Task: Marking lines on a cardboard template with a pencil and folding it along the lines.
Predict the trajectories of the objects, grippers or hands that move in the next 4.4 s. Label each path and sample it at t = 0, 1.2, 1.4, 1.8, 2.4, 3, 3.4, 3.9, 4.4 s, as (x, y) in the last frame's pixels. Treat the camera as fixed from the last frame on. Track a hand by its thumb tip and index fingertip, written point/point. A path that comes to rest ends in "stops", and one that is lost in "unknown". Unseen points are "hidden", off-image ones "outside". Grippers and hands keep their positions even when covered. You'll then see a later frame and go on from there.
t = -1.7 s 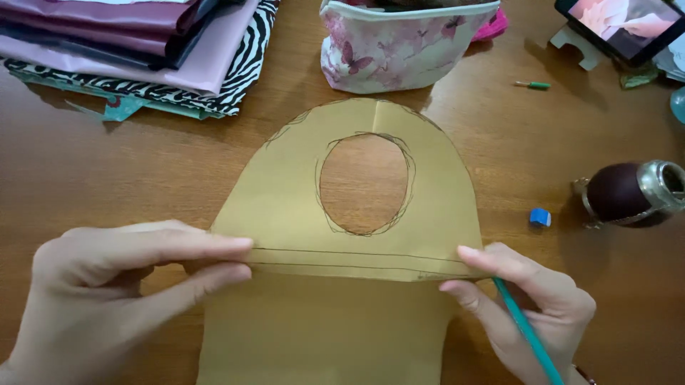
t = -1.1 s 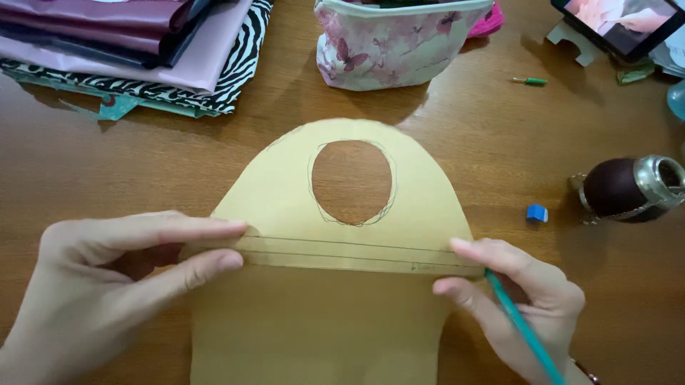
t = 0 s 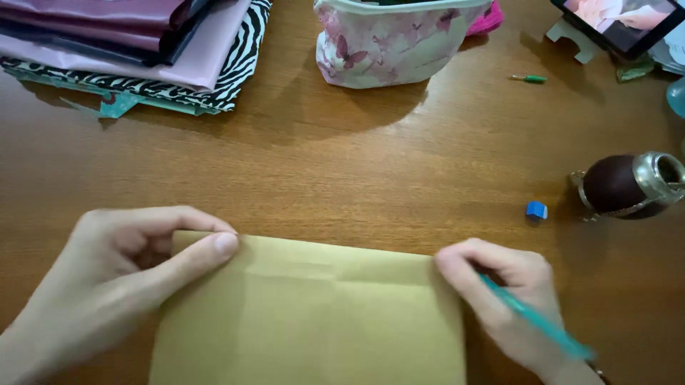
tan cardboard template with oval hole: (312, 315) (311, 332) (310, 327) (304, 331) (319, 281) (323, 256) stops
teal pencil: (530, 314) (362, 325) (369, 329) (415, 335) (437, 251) (449, 232) stops
left hand: (231, 244)/(239, 268) (313, 347)/(324, 275) (253, 331)/(291, 270) (221, 369)/(233, 269) (231, 350)/(235, 197) (208, 310)/(231, 192) (231, 358)/(226, 178) (219, 336)/(206, 178) (239, 337)/(254, 224)
right hand: (445, 258)/(440, 275) outside/(331, 273) outside/(336, 274) outside/(375, 282) (399, 330)/(388, 205) (396, 279)/(409, 190) (398, 281)/(414, 187) (397, 283)/(412, 189) (401, 289)/(416, 188)

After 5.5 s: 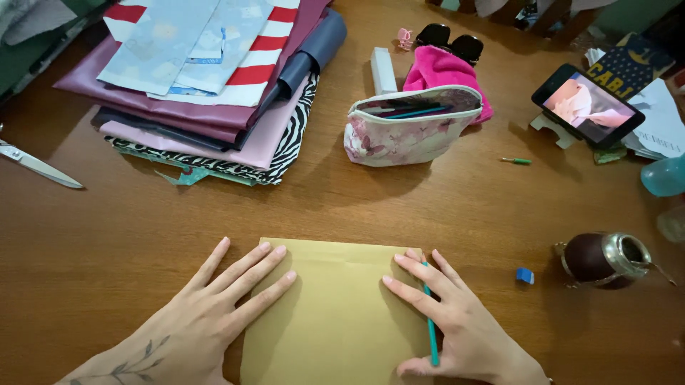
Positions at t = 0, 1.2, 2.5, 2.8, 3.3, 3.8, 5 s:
teal pencil: (429, 312) (429, 312) (453, 297) (452, 300) (453, 280) hidden (459, 283)
left hand: outside/(296, 276) (324, 317)/(331, 258) (294, 321)/(304, 255) (281, 295)/(302, 253) (281, 251)/(304, 246) (284, 275)/(307, 252) (285, 279)/(305, 254)
right hand: (393, 375)/(385, 280) (388, 367)/(387, 280) (419, 278)/(418, 254) (420, 280)/(415, 258) (438, 273)/(414, 257) (443, 276)/(420, 261) (438, 280)/(420, 261)

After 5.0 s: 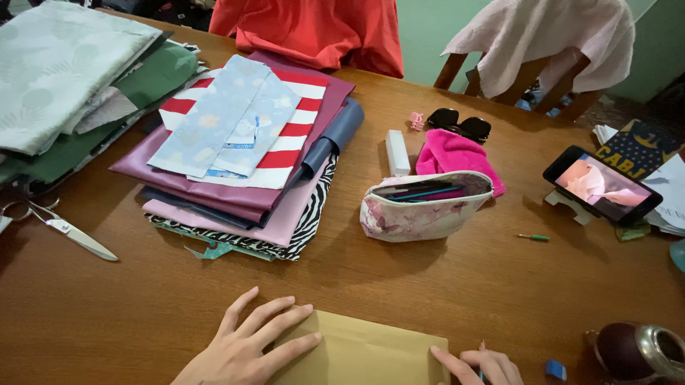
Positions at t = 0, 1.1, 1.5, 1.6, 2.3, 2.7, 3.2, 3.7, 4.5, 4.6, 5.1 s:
tan cardboard template with oval hole: (364, 353) (364, 353) (364, 353) (364, 353) (364, 353) (364, 353) (364, 353) (364, 353) outside outside outside
teal pencil: (482, 374) (479, 374) (479, 374) (479, 374) (479, 374) (479, 374) outside outside outside outside outside
left hand: (296, 365)/(317, 337) (295, 367)/(317, 338) (298, 377)/(316, 337) (298, 379)/(316, 337) outside/(317, 337) outside/(317, 338) outside/(311, 325) (262, 320)/(277, 285) (257, 321)/(277, 290) (259, 323)/(277, 292) (262, 324)/(272, 306)
right hand: (459, 368)/(438, 345) (437, 373)/(437, 347) (438, 373)/(438, 348) (440, 372)/(438, 348) (443, 372)/(437, 348) (446, 371)/(437, 348) (441, 369)/(442, 338) (459, 375)/(458, 363) outside/(457, 359) outside/(464, 361) outside/(472, 350)

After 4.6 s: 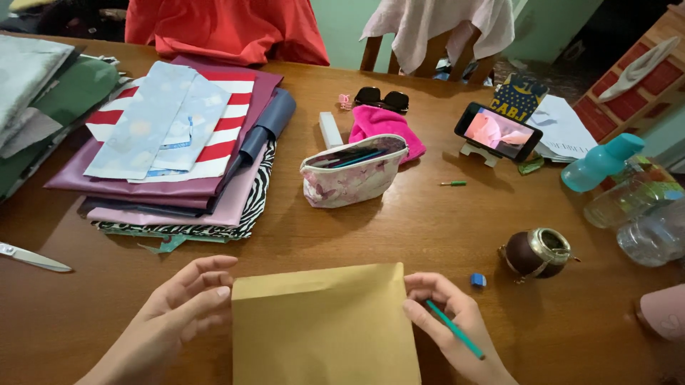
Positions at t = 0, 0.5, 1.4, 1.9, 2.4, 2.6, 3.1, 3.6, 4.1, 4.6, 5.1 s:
teal pencil: (453, 327) (460, 330) (474, 352) (467, 353) (412, 331) (406, 322) (410, 327) (429, 283) (412, 278) stops
left hand: (224, 292)/(238, 265) (228, 293)/(235, 278) (251, 341)/(247, 336) (254, 342)/(261, 317) (262, 335)/(266, 321) (272, 341)/(273, 321) (288, 381)/(307, 331) (288, 376)/(307, 332) (286, 358)/(308, 328) (288, 363)/(309, 327) (289, 367)/(308, 330)
right hand: (405, 304)/(404, 286) (409, 314)/(408, 275) (412, 326)/(412, 314) (403, 330)/(406, 319) (378, 325)/(375, 314) (378, 324)/(372, 311) (392, 320)/(377, 305) (428, 277)/(430, 285) (430, 277)/(418, 277) (425, 278)/(413, 280) (427, 280)/(414, 283)

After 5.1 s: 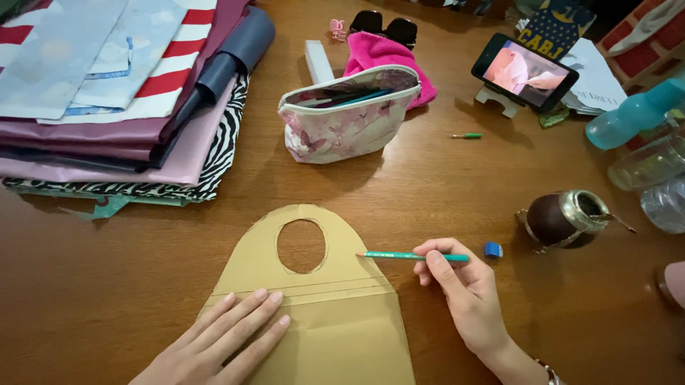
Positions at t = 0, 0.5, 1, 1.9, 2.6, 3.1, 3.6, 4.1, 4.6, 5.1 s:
teal pencil: (413, 256) (413, 258) (412, 260) (415, 265) (417, 274) (419, 273) (418, 272) (429, 267) (406, 283) (398, 283)
right hand: (434, 256)/(417, 258) (433, 258)/(417, 258) (434, 258)/(416, 259) (435, 260)/(420, 266) (438, 260)/(423, 272) (439, 258)/(424, 272) (439, 259)/(423, 272) (455, 255)/(436, 268) (430, 275)/(411, 282) (422, 279)/(402, 283)

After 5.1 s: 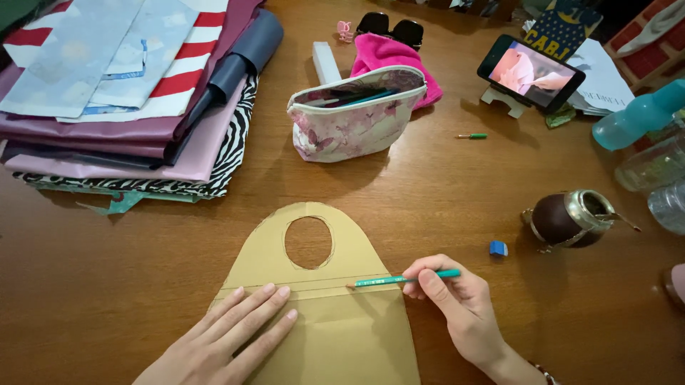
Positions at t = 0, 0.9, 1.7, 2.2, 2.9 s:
teal pencil: (404, 279) (406, 278) (444, 242) (433, 252) (433, 252)
small blue eraser: (498, 248) (498, 248) (498, 248) (441, 259) (358, 276)
left hand: (266, 358)/(294, 314) (266, 364)/(295, 314) (318, 354)/(338, 332) (335, 347)/(371, 297) (332, 370)/(372, 299)
right hand: (427, 275)/(407, 279) (427, 273)/(408, 280) (413, 253)/(436, 242) (461, 262)/(467, 227) (374, 281)/(371, 272)

